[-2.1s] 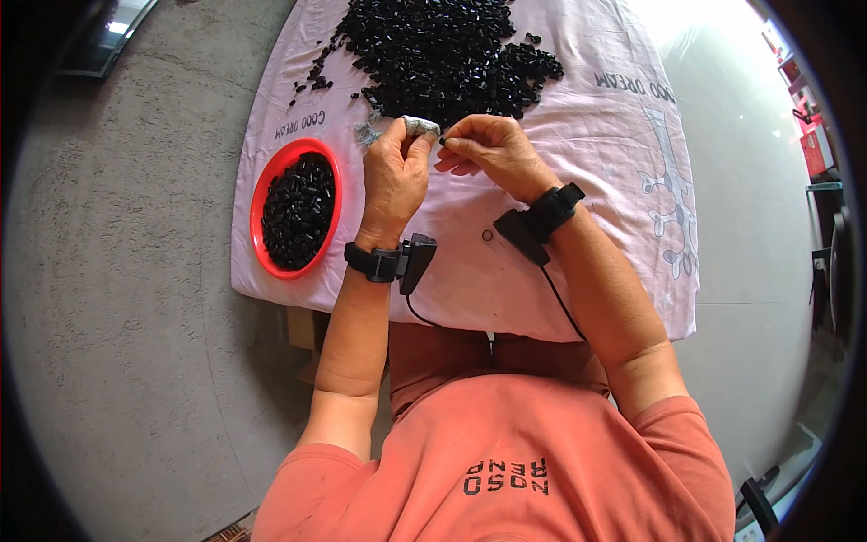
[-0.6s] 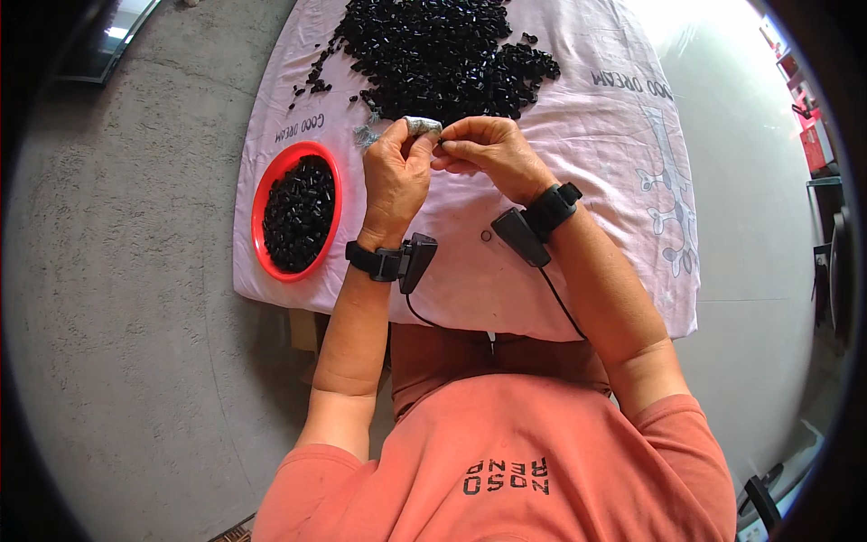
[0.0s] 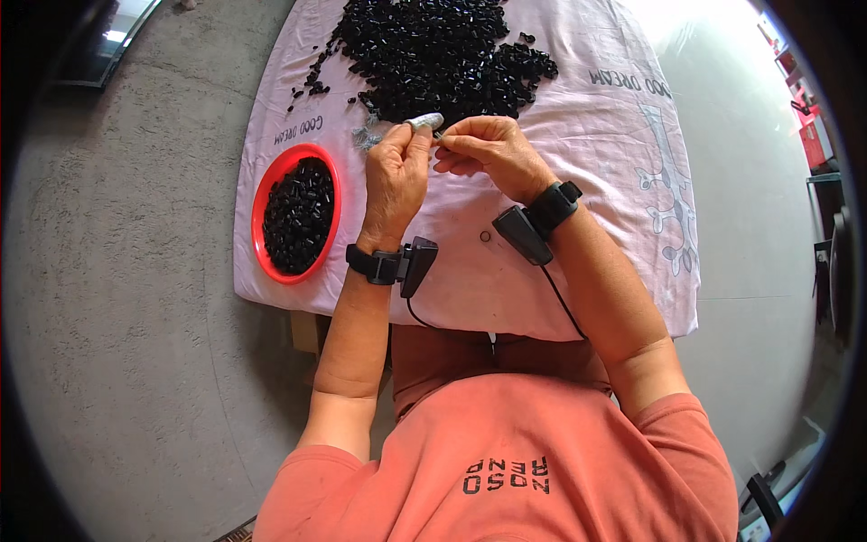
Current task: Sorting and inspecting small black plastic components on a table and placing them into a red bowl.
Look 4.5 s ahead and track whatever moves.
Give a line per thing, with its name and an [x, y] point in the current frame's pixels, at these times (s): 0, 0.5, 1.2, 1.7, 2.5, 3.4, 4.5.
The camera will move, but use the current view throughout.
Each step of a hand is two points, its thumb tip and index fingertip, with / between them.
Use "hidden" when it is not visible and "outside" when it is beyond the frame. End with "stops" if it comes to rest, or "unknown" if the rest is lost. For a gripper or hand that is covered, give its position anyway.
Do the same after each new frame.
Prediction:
left hand: [428, 133]/[433, 131] [422, 131]/[426, 126] [431, 127]/[434, 117] [429, 136]/[430, 128] [427, 136]/[428, 129] [428, 132]/[428, 126] [442, 150]/[441, 130]

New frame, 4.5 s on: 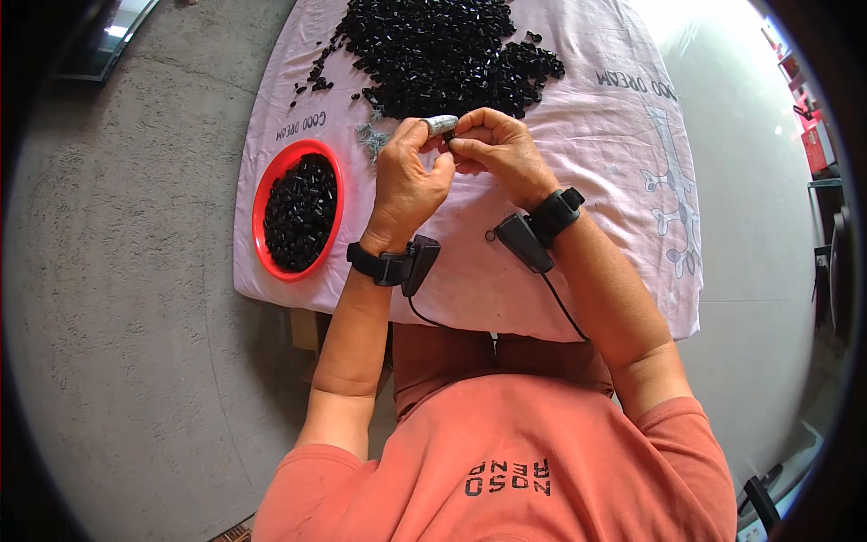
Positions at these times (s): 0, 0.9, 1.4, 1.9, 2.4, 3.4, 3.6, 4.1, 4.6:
small black plastic piece: [448, 137] [443, 143] [422, 142] hidden hidden hidden hidden hidden hidden
left hand: [448, 148]/[447, 128] [435, 150]/[441, 135] [426, 148]/[421, 132] [304, 192]/[294, 185] [439, 158]/[442, 150] [463, 153]/[460, 148] [468, 159]/[464, 154] [466, 172]/[468, 163] [451, 167]/[450, 161]
right hand: [454, 139]/[452, 130] [446, 149]/[433, 133] [479, 106]/[458, 100] [491, 95]/[475, 95] [509, 107]/[501, 104] [504, 115]/[496, 113] [502, 117]/[495, 115] [494, 125]/[486, 122] [512, 114]/[500, 110]

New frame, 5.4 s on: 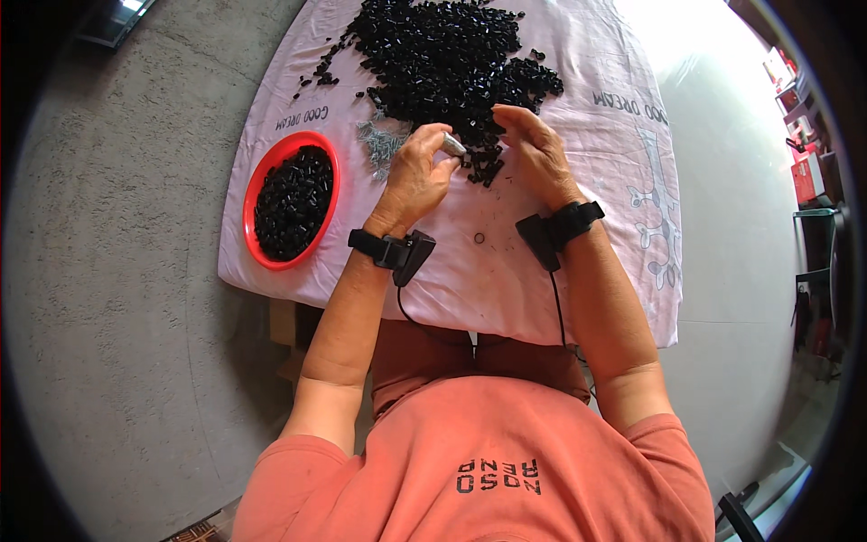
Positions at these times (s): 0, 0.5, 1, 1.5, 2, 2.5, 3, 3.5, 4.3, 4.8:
small black plastic piece: hidden [493, 132] [485, 138] [483, 136] [478, 141] [474, 143] [471, 148] [476, 144] [484, 139] [478, 145]
left hand: [454, 161]/[457, 151] [447, 150]/[451, 144] [475, 135]/[479, 129] [414, 148]/[418, 143] [420, 150]/[425, 145] [464, 128]/[467, 128] [470, 132]/[470, 133] [474, 134]/[470, 136] [434, 138]/[432, 132] [442, 143]/[444, 143]
right hand: [504, 130]/[494, 111] [505, 122]/[494, 114] [493, 137]/[486, 130] [491, 137]/[484, 130] [487, 142]/[478, 133] [481, 146]/[474, 139] [480, 147]/[473, 142] [484, 142]/[475, 140] [490, 137]/[484, 134] [483, 143]/[477, 144]

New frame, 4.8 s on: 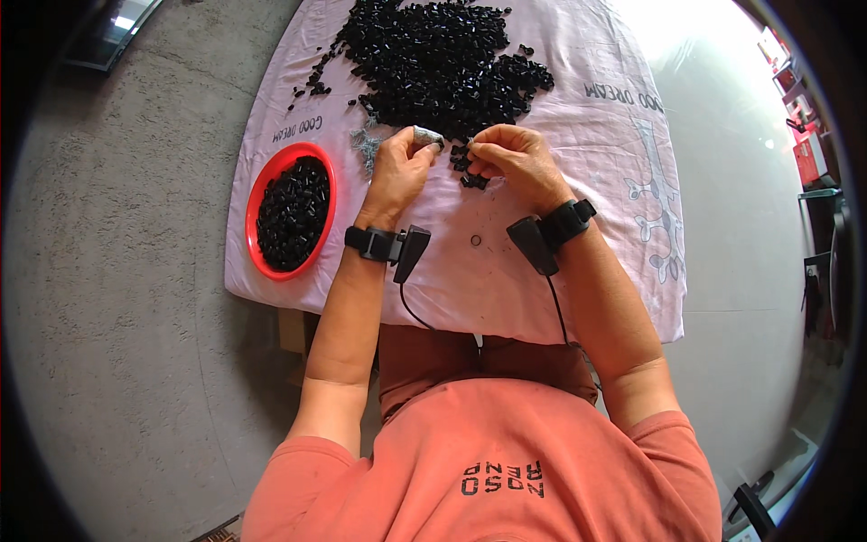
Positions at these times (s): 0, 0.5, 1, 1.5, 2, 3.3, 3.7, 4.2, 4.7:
left hand: [435, 147]/[437, 147] [445, 147]/[455, 138] [446, 148]/[454, 141] [453, 148]/[456, 143] [452, 149]/[454, 145] [460, 155]/[456, 142] [457, 148]/[453, 143] [461, 162]/[461, 140] [454, 157]/[455, 145]
right hand: [475, 144]/[470, 145] [469, 152]/[464, 155] [467, 157]/[462, 159] [465, 158]/[462, 159] [466, 157]/[460, 147] [471, 146]/[465, 130] [464, 154]/[454, 133] [471, 147]/[460, 128] [476, 141]/[464, 124]

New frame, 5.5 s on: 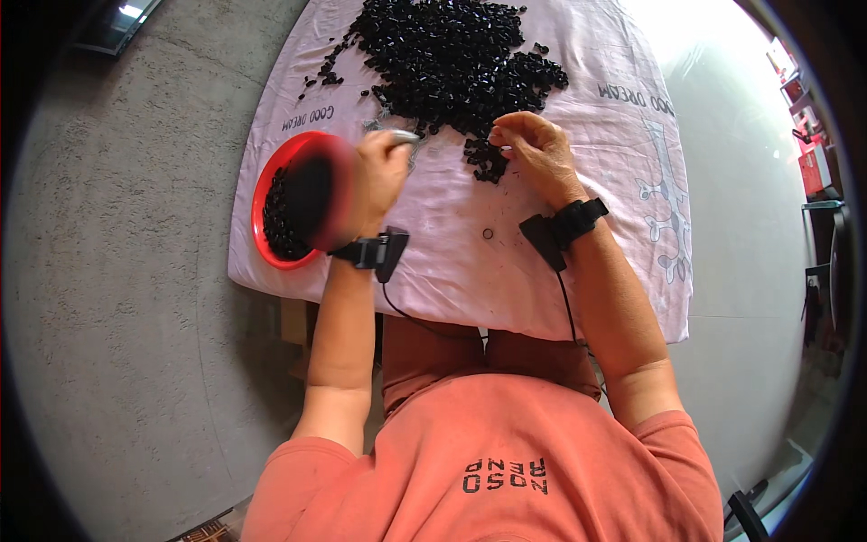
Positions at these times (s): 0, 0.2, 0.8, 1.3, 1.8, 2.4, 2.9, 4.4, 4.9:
left hand: [400, 144]/[400, 136] [448, 144]/[457, 138] [445, 139]/[459, 131] [456, 140]/[466, 132] [469, 145]/[472, 136] [474, 141]/[479, 133] [443, 149]/[450, 142] [424, 149]/[423, 144] [428, 152]/[430, 142]
right hand: [501, 130]/[494, 124] [498, 134]/[488, 128] [502, 129]/[489, 120] [510, 121]/[503, 114] [502, 128]/[497, 119] [486, 143]/[482, 132] [496, 139]/[489, 125] [483, 143]/[475, 137] [485, 142]/[477, 135]

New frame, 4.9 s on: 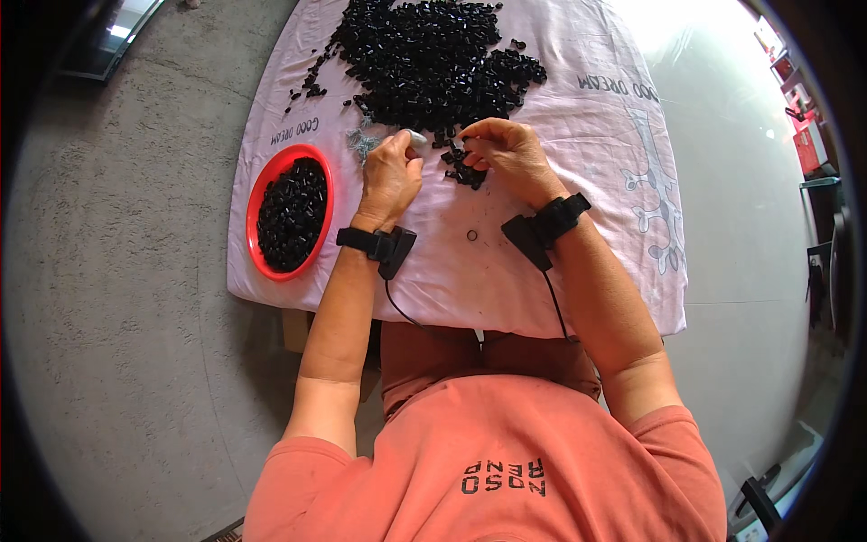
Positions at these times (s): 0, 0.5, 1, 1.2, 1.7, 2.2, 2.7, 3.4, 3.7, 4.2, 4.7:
small black plastic piece: [465, 138] [464, 139] [457, 145] [454, 148] [454, 145] [456, 146] [474, 132] [498, 114] [491, 115] [465, 134] [458, 145]
left hand: [412, 156]/[414, 146] [411, 162]/[414, 149] [427, 140]/[433, 133] [443, 128]/[450, 121] [450, 128]/[454, 119] [454, 129]/[455, 120] [456, 135]/[463, 126] [469, 138]/[470, 128] [474, 139]/[472, 132] [439, 127]/[453, 122] [441, 134]/[444, 131]
right hand: [467, 143]/[458, 136] [468, 143]/[460, 135] [464, 147]/[453, 142] [462, 148]/[451, 143] [462, 144]/[450, 141] [462, 145]/[451, 140] [466, 140]/[456, 139] [507, 107]/[498, 104] [498, 112]/[490, 109] [472, 134]/[464, 133] [463, 144]/[457, 147]

